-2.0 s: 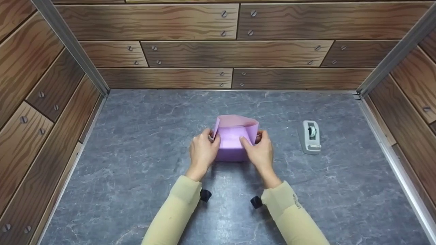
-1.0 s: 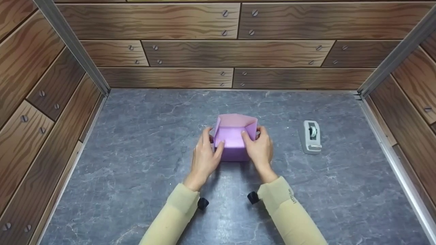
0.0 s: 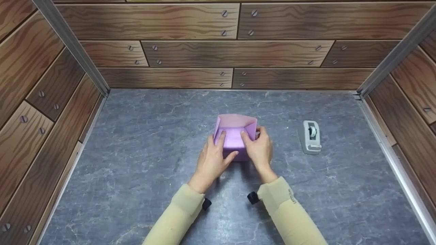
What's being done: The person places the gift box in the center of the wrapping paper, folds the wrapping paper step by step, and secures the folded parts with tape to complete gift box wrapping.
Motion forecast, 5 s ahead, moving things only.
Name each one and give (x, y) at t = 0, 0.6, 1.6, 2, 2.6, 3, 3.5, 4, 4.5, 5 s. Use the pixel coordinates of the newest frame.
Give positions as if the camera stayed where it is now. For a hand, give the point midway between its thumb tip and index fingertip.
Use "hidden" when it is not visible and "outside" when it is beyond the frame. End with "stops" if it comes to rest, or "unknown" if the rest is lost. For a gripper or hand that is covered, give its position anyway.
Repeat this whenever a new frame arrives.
right hand: (253, 134) (254, 135) (256, 134) (257, 133) (257, 134) (257, 137) (258, 144) (258, 141) (260, 134) (261, 129)

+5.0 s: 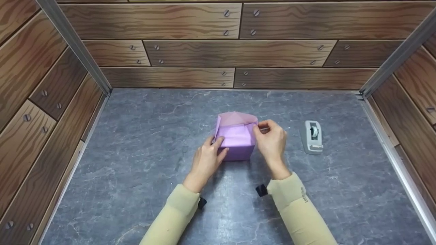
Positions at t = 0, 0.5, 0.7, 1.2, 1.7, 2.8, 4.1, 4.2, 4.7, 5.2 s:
right hand: (262, 129) (263, 125) (262, 128) (257, 139) (249, 142) (256, 141) (257, 138) (258, 136) (254, 133) (249, 133)

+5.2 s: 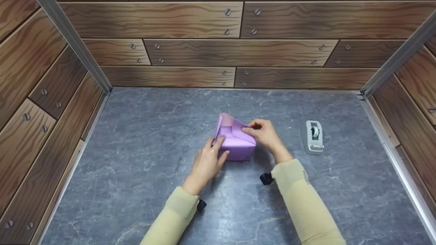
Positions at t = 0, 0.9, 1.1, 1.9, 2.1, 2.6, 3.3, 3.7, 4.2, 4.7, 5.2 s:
left hand: (233, 146) (232, 145) (233, 146) (233, 145) (233, 146) (233, 146) (233, 146) (233, 146) (233, 147) (225, 140) (225, 139)
right hand: (250, 132) (249, 131) (249, 130) (246, 124) (246, 122) (244, 117) (254, 129) (249, 142) (247, 145) (249, 146) (251, 147)

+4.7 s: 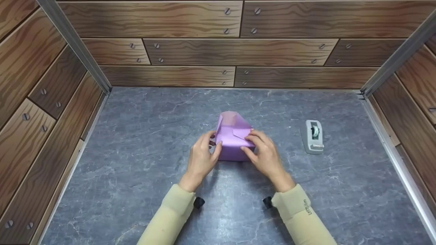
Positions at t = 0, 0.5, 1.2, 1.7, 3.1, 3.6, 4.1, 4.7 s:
left hand: (225, 140) (224, 138) (223, 138) (223, 135) (226, 133) (231, 137) (237, 142) (231, 148)

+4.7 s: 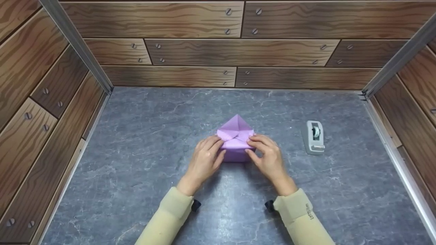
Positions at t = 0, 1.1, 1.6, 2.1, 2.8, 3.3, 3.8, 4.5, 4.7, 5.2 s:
left hand: (231, 148) (237, 149) (243, 148) (242, 146) (243, 146) (233, 137) (232, 131) (232, 130) stops

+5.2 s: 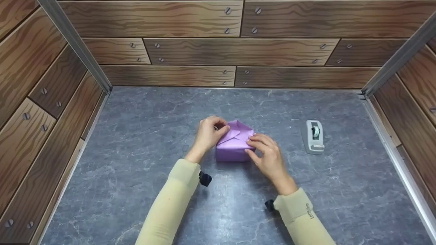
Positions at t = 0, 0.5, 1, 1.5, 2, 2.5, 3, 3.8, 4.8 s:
left hand: (235, 129) (236, 128) (238, 126) (240, 124) (241, 122) (233, 128) (234, 131) (236, 141) (237, 147)

